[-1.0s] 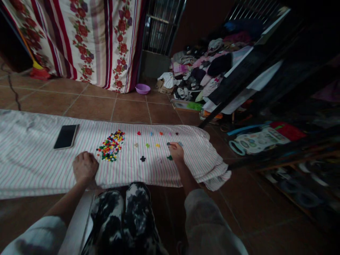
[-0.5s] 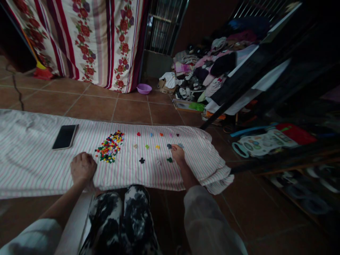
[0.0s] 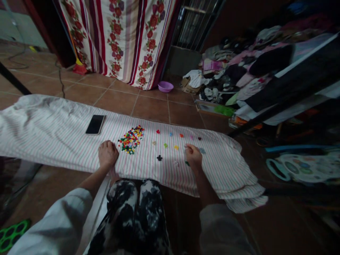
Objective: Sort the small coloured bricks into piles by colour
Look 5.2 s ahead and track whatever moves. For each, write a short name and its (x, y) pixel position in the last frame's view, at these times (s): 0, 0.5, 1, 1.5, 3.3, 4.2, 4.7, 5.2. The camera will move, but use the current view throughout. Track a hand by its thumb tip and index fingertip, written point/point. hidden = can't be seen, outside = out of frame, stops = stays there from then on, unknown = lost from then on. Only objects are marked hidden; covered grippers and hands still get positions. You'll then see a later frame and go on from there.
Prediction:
right hand: (188, 149)/(185, 146) (134, 153)/(131, 152) (132, 152)/(130, 150) (130, 150)/(129, 149) (194, 153)/(191, 149) (193, 154)/(191, 151) (163, 147)/(161, 147) (130, 150)/(128, 151)

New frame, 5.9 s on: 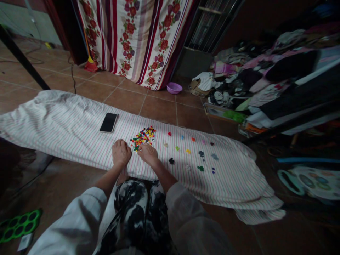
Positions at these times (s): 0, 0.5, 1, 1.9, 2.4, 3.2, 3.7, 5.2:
small dark grey brick: hidden (139, 146) (150, 148) (204, 160) (204, 159) (205, 157) hidden hidden
right hand: (139, 151)/(138, 151) (141, 149)/(140, 148) (151, 150)/(152, 149) (211, 162)/(209, 160) (206, 162)/(203, 160) (207, 160)/(204, 156) (208, 159)/(205, 154) (142, 147)/(140, 146)

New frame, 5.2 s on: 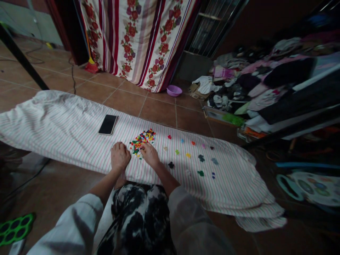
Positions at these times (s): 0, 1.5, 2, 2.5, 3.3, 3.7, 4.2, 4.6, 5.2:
small black brick: (140, 149) hidden (183, 184) (177, 170) (171, 162) hidden hidden hidden hidden
left hand: (126, 150)/(126, 148) (131, 177)/(131, 169) (128, 190)/(129, 180) (123, 189)/(122, 192) (107, 186)/(108, 180) (111, 185)/(110, 180) (109, 185)/(109, 181) (138, 161)/(138, 155) (137, 152)/(138, 150)

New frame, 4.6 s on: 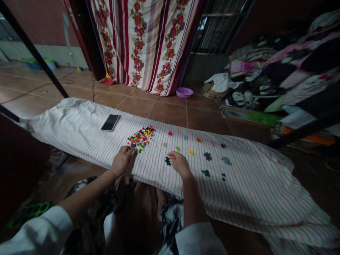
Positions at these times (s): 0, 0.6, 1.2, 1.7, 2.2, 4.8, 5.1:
left hand: (133, 154)/(135, 150) (134, 147)/(136, 145) (133, 145)/(132, 146) (131, 141)/(130, 141) (132, 142)/(132, 140) (166, 154)/(170, 154) (136, 158)/(138, 155)

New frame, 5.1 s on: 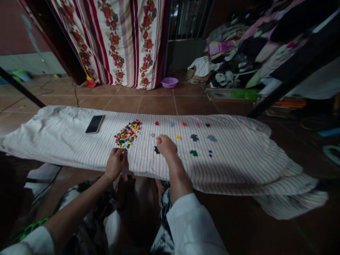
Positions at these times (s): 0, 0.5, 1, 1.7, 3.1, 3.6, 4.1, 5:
left hand: (125, 153)/(127, 150) (121, 143)/(123, 143) (124, 141)/(122, 141) (122, 138)/(122, 138) unknown
right hand: (160, 141)/(157, 140) (155, 137)/(151, 136) stops

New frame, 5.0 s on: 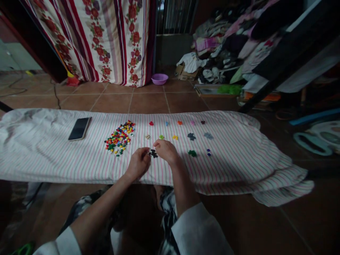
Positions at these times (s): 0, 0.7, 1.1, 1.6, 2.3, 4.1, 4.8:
small grey brick: hidden hidden hidden hidden (127, 144) (187, 135) hidden
left hand: (147, 155)/(150, 150) (149, 153)/(155, 152) (145, 153)/(151, 151) (111, 152)/(116, 150) (102, 149)/(108, 149) (103, 141)/(106, 141) (102, 143)/(104, 141)
right hand: (159, 148)/(154, 147) (160, 148)/(154, 150) (159, 143)/(154, 144) (131, 144)/(127, 144) (130, 145)/(127, 145) (189, 138)/(186, 134) (201, 144)/(197, 141)

